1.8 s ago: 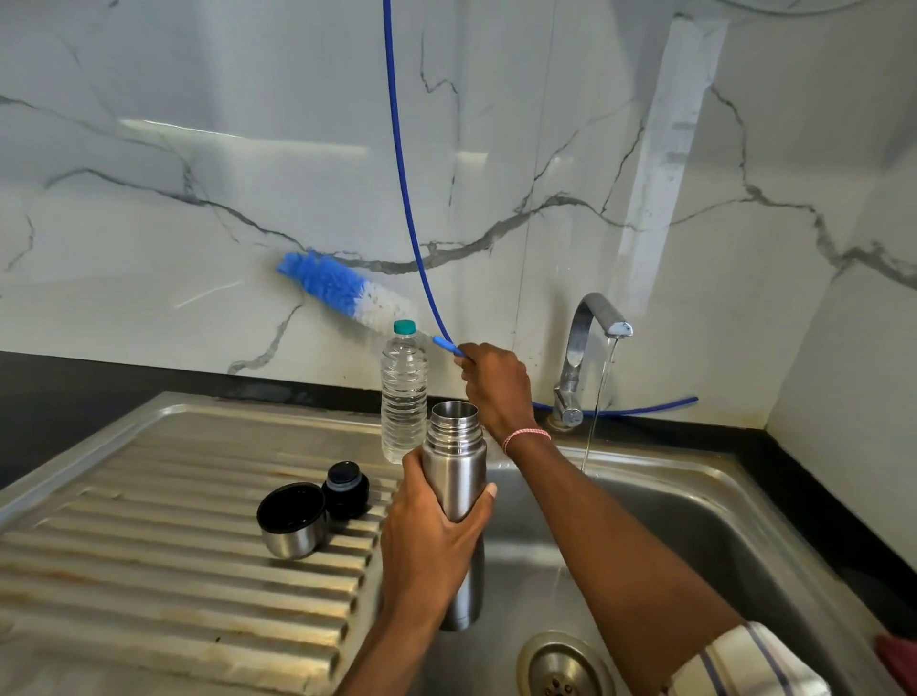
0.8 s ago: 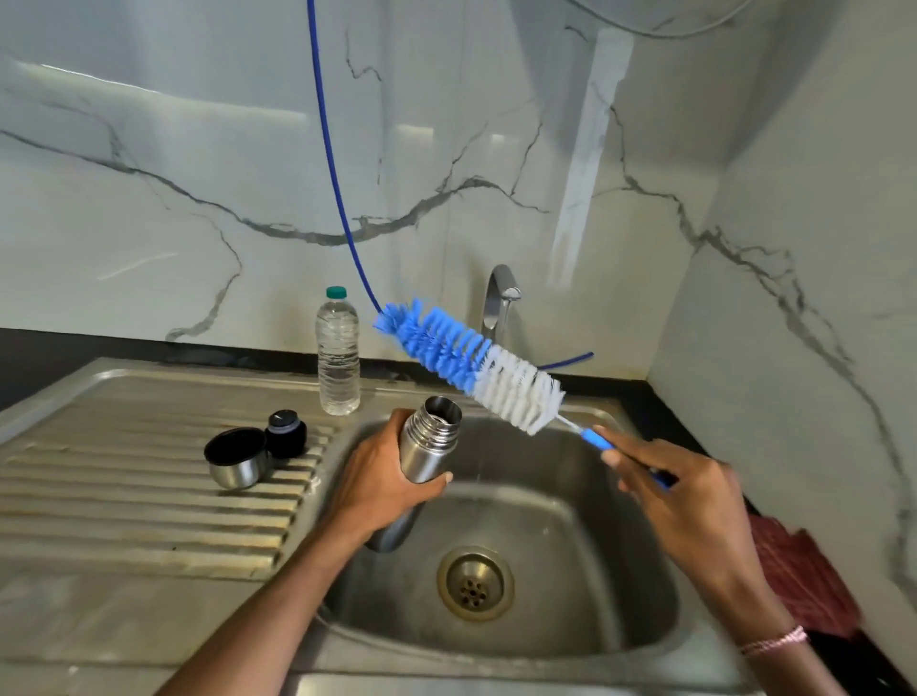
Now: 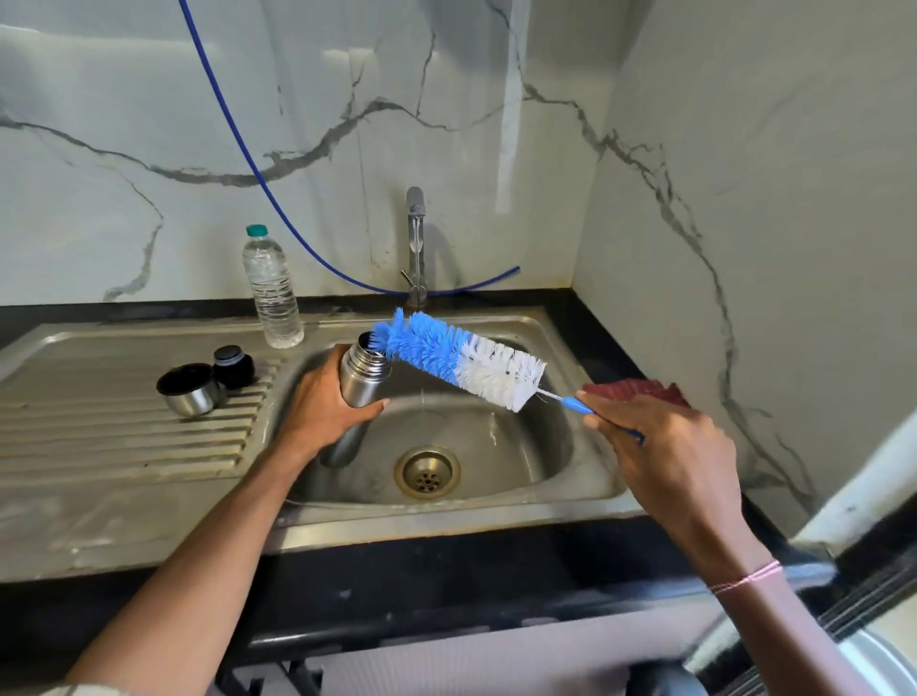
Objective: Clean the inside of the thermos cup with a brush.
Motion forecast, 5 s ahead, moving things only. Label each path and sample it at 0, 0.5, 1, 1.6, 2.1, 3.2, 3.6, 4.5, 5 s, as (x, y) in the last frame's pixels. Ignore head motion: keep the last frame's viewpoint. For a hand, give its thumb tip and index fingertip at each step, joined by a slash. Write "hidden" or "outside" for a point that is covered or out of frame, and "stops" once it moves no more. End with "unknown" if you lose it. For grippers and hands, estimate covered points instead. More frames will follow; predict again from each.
stainless steel thermos: (357, 392) (364, 403) (366, 408) (370, 418) (368, 416) (377, 421) stops
blue and white bottle brush: (540, 390) (541, 363) (532, 338) (521, 346) (508, 373) (468, 391) (464, 378) (443, 397) (428, 399)
left hand: (389, 407)/(360, 355) (389, 425)/(369, 358) (389, 433)/(378, 369) (389, 442)/(389, 385) (388, 442)/(389, 386) (397, 442)/(398, 384) (399, 443)/(400, 381) (399, 435)/(400, 373) (401, 436)/(400, 375)
right hand: (592, 422)/(584, 393) (623, 379)/(595, 359) (596, 305)/(568, 314) (574, 315)/(578, 345) (545, 378)/(566, 359) (524, 368)/(546, 389) (530, 353)/(547, 365) (484, 378)/(499, 381) (470, 384)/(483, 383)

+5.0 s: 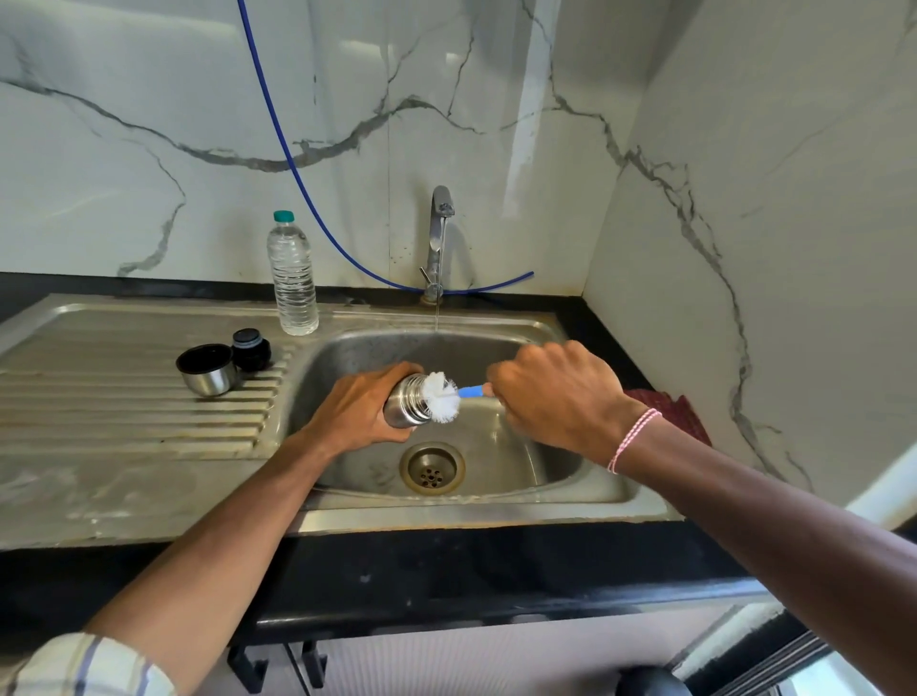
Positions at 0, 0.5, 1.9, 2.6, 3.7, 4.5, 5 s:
right hand: (497, 382)/(508, 382) (517, 383)/(521, 392) (490, 396)/(492, 390) (499, 381)/(500, 374) (491, 388)/(513, 395) (504, 385)/(500, 377) (477, 384)/(512, 392)

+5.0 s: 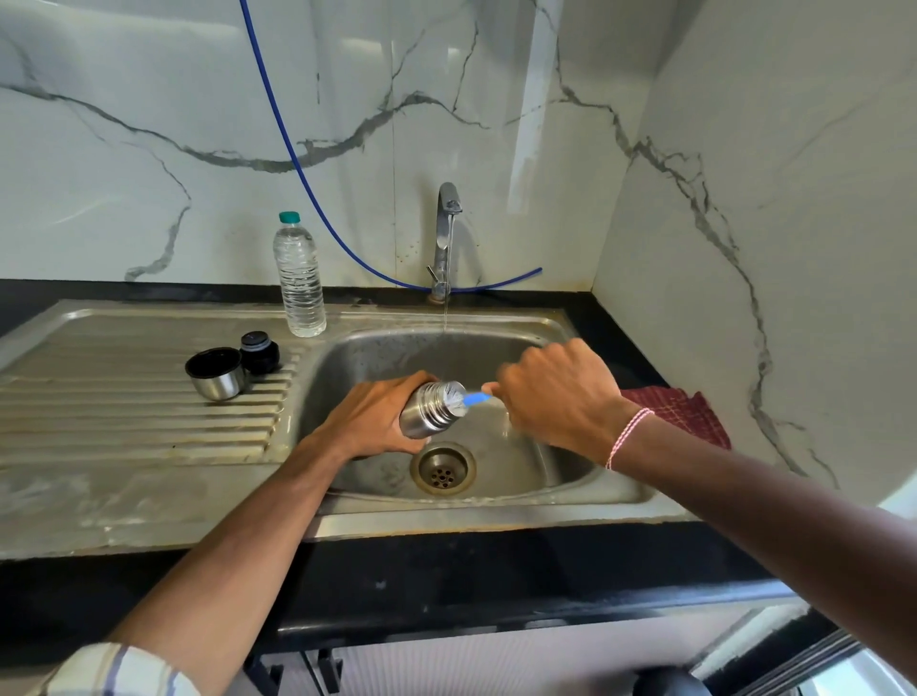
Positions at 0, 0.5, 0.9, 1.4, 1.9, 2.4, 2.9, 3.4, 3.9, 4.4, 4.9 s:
blue and white bottle brush: (463, 400) (463, 397) (457, 390) (454, 381) (461, 402) (464, 413) (456, 404) (457, 394) (455, 388) (462, 412) (457, 399)
right hand: (489, 384)/(525, 393) (512, 397)/(533, 399) (516, 374)/(522, 381) (514, 373)/(511, 365) (498, 394)/(510, 391) (493, 393)/(536, 411) (516, 404)/(520, 407) (514, 382)/(520, 390) (511, 379)/(504, 374) (505, 404)/(511, 406) (501, 389)/(519, 396)

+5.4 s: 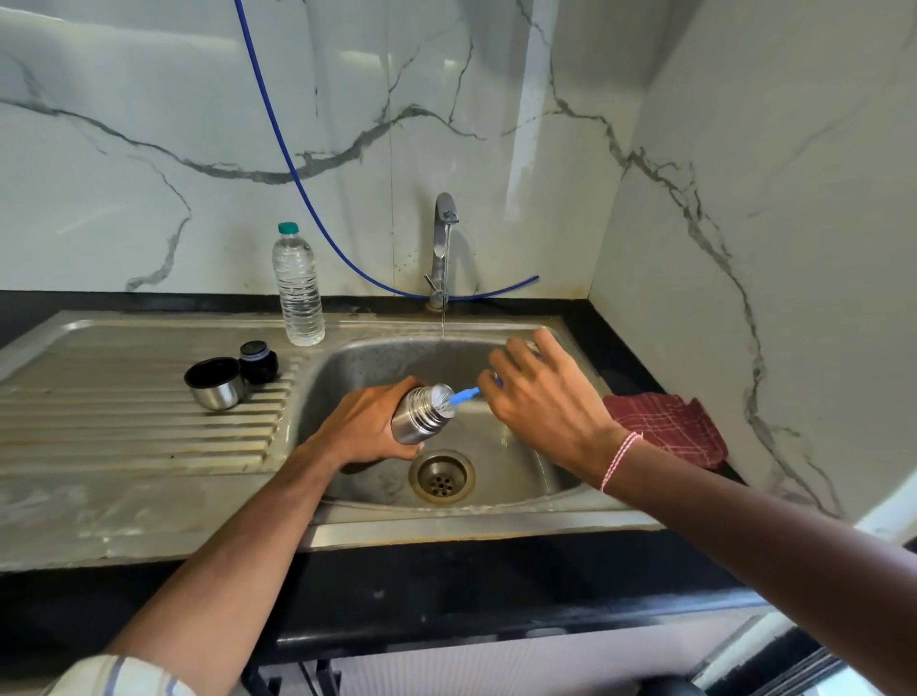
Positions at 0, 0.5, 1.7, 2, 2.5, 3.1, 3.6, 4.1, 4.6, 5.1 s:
stainless steel thermos: (405, 422) (405, 423) (400, 421) (401, 418) (397, 419) (391, 417) (392, 414) (389, 412) (395, 421) (396, 420)
blue and white bottle brush: (451, 399) (462, 418) (467, 399) (484, 398) (482, 397) (488, 367) (491, 357) (483, 345) (500, 376) (509, 373)
left hand: (423, 450)/(425, 394) (415, 447)/(428, 389) (419, 446)/(423, 388) (417, 445)/(426, 385) (414, 447)/(423, 388) (409, 448)/(412, 382) (412, 443)/(408, 375) (409, 442)/(402, 374) (408, 454)/(413, 395) (411, 450)/(414, 389)
right hand: (507, 382)/(515, 386) (499, 425)/(521, 437) (532, 394)/(534, 403) (521, 385)/(525, 401) (525, 382)/(526, 391) (540, 355)/(533, 368) (523, 349)/(526, 342) (527, 325)/(516, 335) (525, 354)/(543, 362) (526, 364)/(553, 375)

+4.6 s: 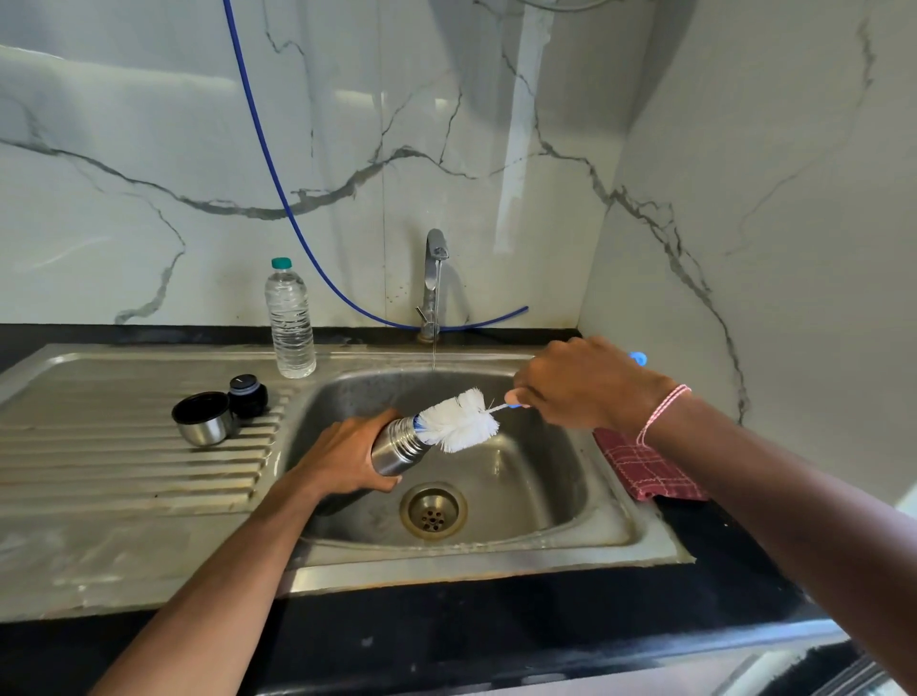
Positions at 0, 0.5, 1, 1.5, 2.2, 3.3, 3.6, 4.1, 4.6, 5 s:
blue and white bottle brush: (490, 410) (498, 408) (509, 434) (501, 411) (518, 423) (509, 410) (509, 394) (509, 418) stops
right hand: (514, 389)/(532, 395) (514, 399)/(541, 410) (540, 424)/(566, 460) (545, 407)/(563, 404) (558, 411)/(577, 434) (541, 389)/(579, 399) (554, 356)/(586, 369) (565, 408)/(567, 425) (572, 389)/(578, 401) (574, 381)/(580, 389)

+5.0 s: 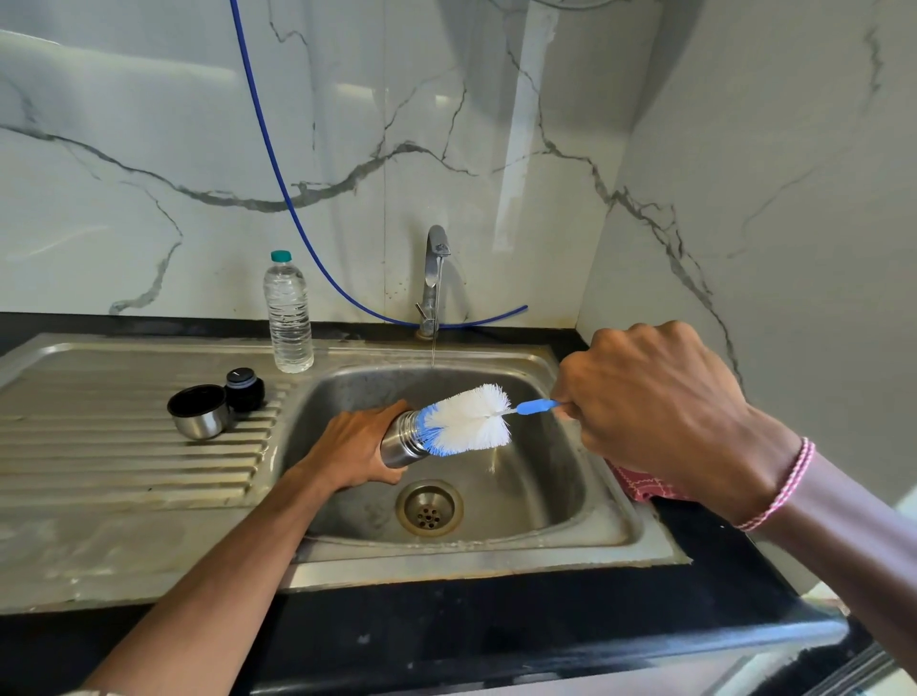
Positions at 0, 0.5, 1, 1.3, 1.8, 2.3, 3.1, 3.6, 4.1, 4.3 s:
blue and white bottle brush: (509, 412) (511, 401) (509, 395) (494, 399) (527, 447) (529, 440) (507, 412) (515, 421) (531, 408) (527, 408)
right hand: (578, 379)/(583, 388) (581, 361)/(575, 365) (647, 374)/(635, 408) (622, 359)/(604, 402) (552, 442)/(571, 496) (552, 434)/(573, 450) (614, 416)/(607, 417) (555, 407)/(582, 451) (554, 377)/(616, 395) (600, 438)/(644, 422)

